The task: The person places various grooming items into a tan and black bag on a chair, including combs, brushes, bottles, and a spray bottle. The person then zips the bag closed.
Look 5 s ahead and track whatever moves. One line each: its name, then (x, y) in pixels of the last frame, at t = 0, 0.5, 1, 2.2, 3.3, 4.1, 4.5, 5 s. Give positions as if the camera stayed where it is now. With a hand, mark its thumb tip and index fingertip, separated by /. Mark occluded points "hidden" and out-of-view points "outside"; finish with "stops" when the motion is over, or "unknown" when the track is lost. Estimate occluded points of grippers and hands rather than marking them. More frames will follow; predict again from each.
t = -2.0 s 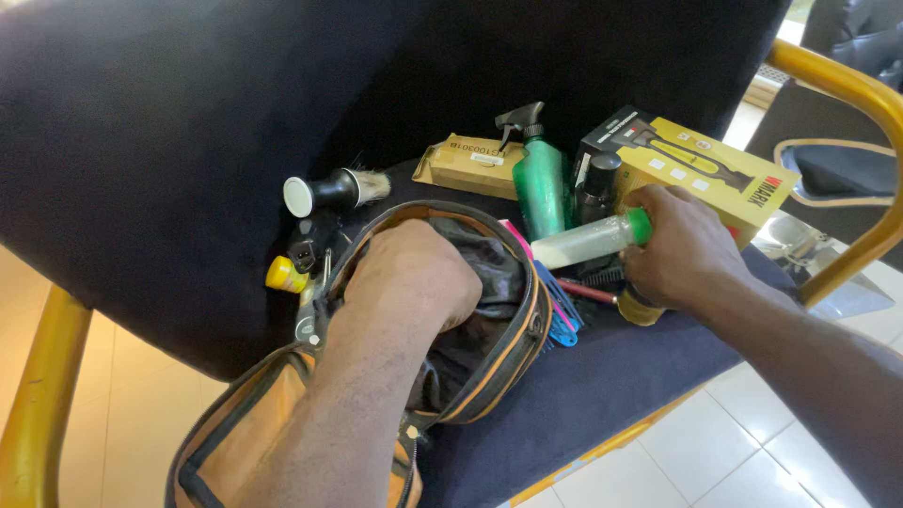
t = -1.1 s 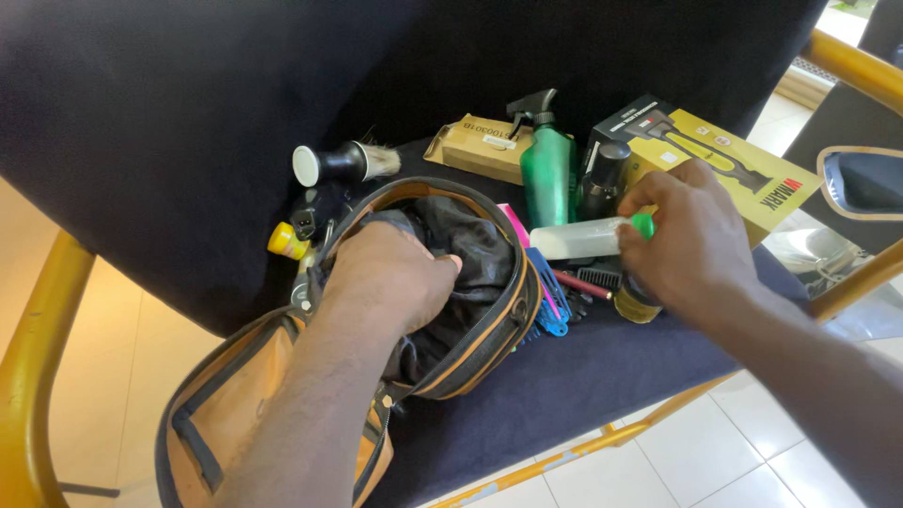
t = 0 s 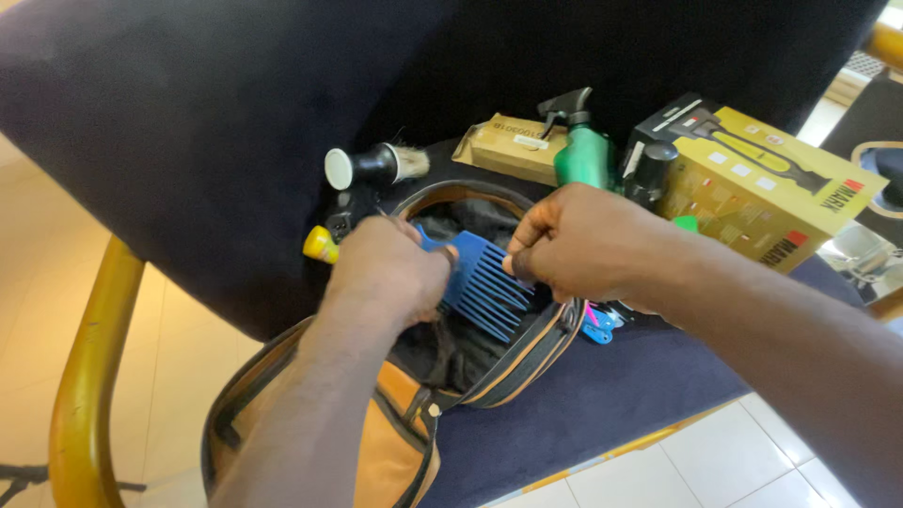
blue afro pick: (473, 279) (492, 330) (489, 352) (462, 309) (462, 309) (469, 312) hidden hidden
olive green afro pick: hidden hidden hidden (556, 123) (498, 268) (467, 263) (452, 243) (464, 256)
black cloth: (454, 317) (464, 272) (495, 273) (402, 334) stops
left hand: (452, 256)/(414, 249) (462, 332)/(454, 310) (486, 286)/(452, 272) (448, 218)/(447, 238) (488, 261)/(489, 299) (453, 336)/(440, 339) (470, 325)/(443, 293) (474, 317)/(456, 297)
right hand: (506, 263)/(518, 270) (529, 232)/(523, 232) (579, 266)/(572, 286) (591, 85)/(589, 85) (523, 231)/(511, 207) (495, 317)/(482, 302) (495, 329)/(461, 287) (508, 312)/(484, 303)

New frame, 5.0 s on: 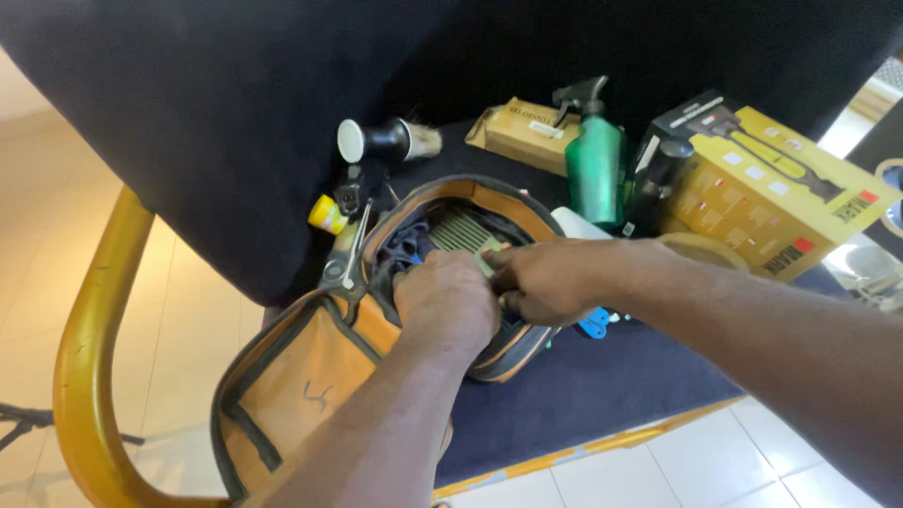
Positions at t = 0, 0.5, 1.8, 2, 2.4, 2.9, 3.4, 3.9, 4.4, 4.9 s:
slim black comb: hidden hidden hidden (374, 192) (350, 166) (411, 310) hidden hidden hidden hidden
left hand: (477, 303)/(461, 282) (481, 293)/(455, 266) (385, 219)/(377, 212) (382, 160)/(354, 164) (313, 93)/(313, 109) (382, 271)/(374, 262) (434, 316)/(418, 291) (358, 254)/(339, 243) (333, 270)/(321, 265) (467, 234)/(458, 237)
right hand: (512, 301)/(488, 291) (502, 303)/(486, 278) (497, 290)/(487, 272) (493, 290)/(486, 273) (441, 235)/(430, 240) (453, 332)/(428, 313) (464, 325)/(444, 313) (474, 324)/(473, 330) (493, 295)/(501, 281) (625, 231)/(627, 215)

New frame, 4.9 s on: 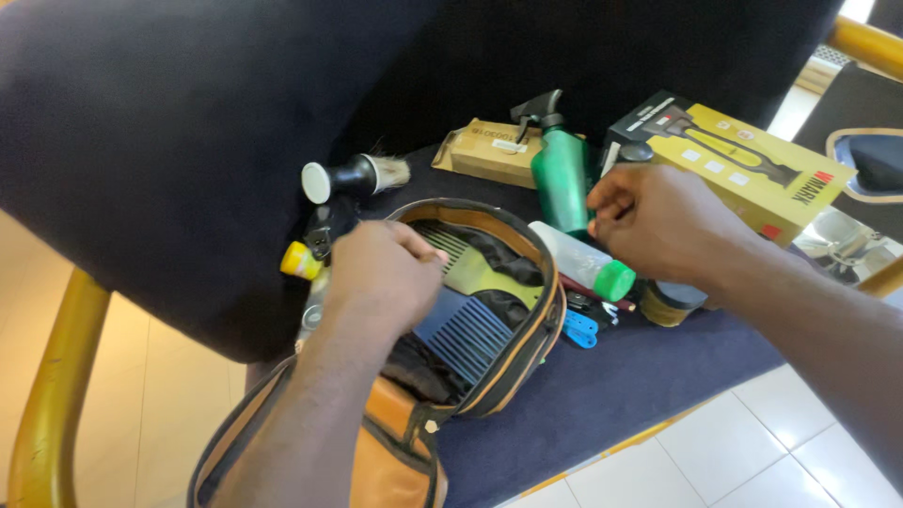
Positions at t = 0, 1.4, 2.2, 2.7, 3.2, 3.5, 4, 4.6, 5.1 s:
clear bottle with green cap: (581, 261) (411, 356) (414, 346) stops
left hand: (441, 258)/(433, 262) (392, 305)/(340, 310) (332, 293)/(295, 288) (320, 310)/(291, 291) (314, 274)/(287, 269) (307, 256)/(292, 237) (306, 251)/(299, 212) (369, 276)/(364, 252) (317, 277)/(310, 262)
right hand: (595, 232)/(595, 215) (435, 391)/(425, 323) (448, 331)/(465, 310) (461, 324)/(477, 310) (451, 310)/(464, 289) (457, 301)/(469, 290) (464, 305)/(470, 286) (446, 267)/(455, 250) (441, 278)/(453, 257)

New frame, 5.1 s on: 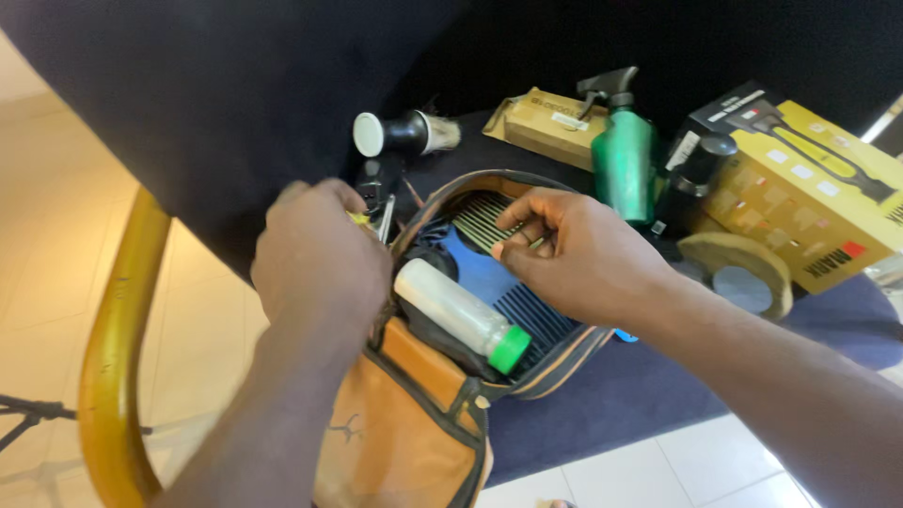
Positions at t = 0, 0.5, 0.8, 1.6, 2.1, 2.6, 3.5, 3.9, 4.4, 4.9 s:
silver hair clipper: (384, 223) (384, 223) (384, 223) hidden hidden hidden (335, 142) (486, 273) (578, 295) (560, 298)
left hand: (368, 234)/(362, 217) (378, 214)/(365, 186) (367, 229)/(342, 211) (420, 240)/(394, 221) (417, 246)/(398, 237) (365, 258)/(342, 251) (363, 190)/(333, 198) (472, 216)/(437, 251) (563, 230)/(448, 207) (547, 233)/(442, 224)
right hand: (495, 254)/(507, 234) (483, 249)/(490, 231) (495, 248)/(504, 233) (493, 269)/(501, 257) (478, 280)/(485, 268) (482, 328)/(491, 295) (477, 355)/(499, 305) (534, 232)/(519, 245) (570, 245)/(555, 251) (588, 252)/(564, 258)

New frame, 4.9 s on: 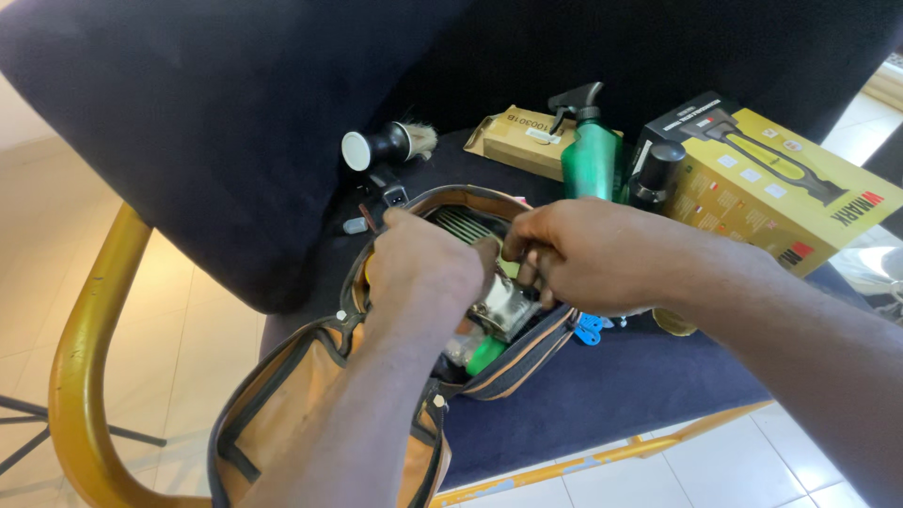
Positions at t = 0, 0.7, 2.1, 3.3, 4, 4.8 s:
silver hair clipper: (499, 302) (496, 327) (432, 265) stops
black hair clipper: (385, 188) (385, 188) hidden (443, 245) (491, 241) (492, 251)
left hand: (497, 243)/(405, 237) (486, 293)/(454, 269) (388, 182)/(379, 210) (506, 284)/(472, 290) (509, 249)/(513, 276) (426, 261)/(440, 258)
right hand: (535, 260)/(519, 267) (510, 299)/(502, 288) (463, 257)/(465, 261) (474, 245)/(463, 260) (512, 256)/(505, 248) (519, 236)/(515, 243)

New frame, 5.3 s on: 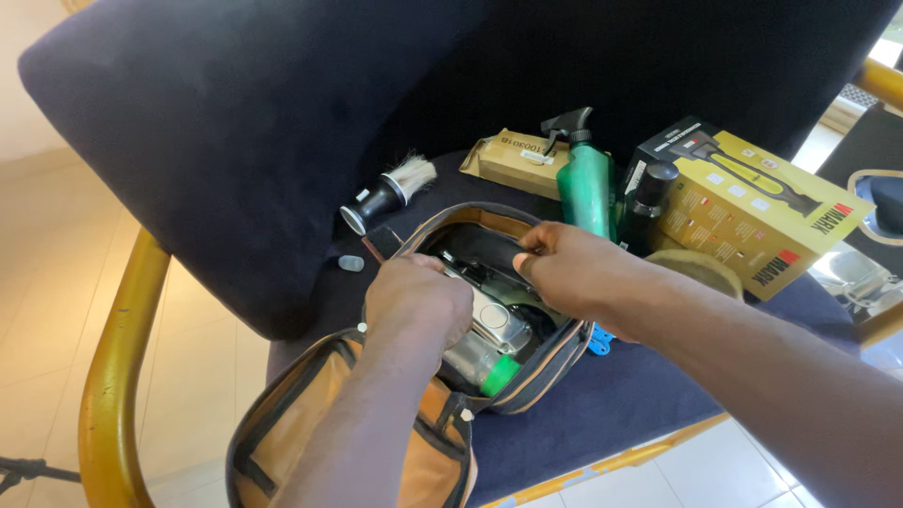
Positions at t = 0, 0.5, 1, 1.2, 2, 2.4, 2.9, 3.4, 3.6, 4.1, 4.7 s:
silver hair clipper: (488, 317) (502, 321) (506, 327) (506, 326) (482, 317) stops
red-backed brush with black bristles: (381, 246) (381, 246) (381, 246) (381, 246) hidden hidden (395, 165) (527, 234) (531, 242) (520, 236) (487, 228)
black and white neck duster brush: (387, 196) (387, 196) (387, 196) (387, 196) (387, 196) (387, 196) (387, 196) (387, 196) (387, 196) (387, 196) (392, 176)
left hand: (450, 307)/(445, 277) (488, 322)/(473, 299) (484, 325)/(470, 307) (485, 322)/(471, 307) (423, 235)/(409, 231) (401, 240)/(366, 235) (423, 200)/(380, 172) (501, 244)/(534, 206) (512, 265)/(521, 228) (520, 262)/(497, 223) (398, 202)/(382, 172)
right hand: (512, 259)/(520, 252) (528, 303)/(520, 258) (521, 302)/(503, 252) (521, 301)/(512, 246) (517, 274)/(518, 245) (535, 253)/(526, 242) (544, 276)/(568, 235) (560, 266)/(561, 249) (559, 262)/(563, 252) (549, 259)/(556, 249) (509, 212)/(512, 203)

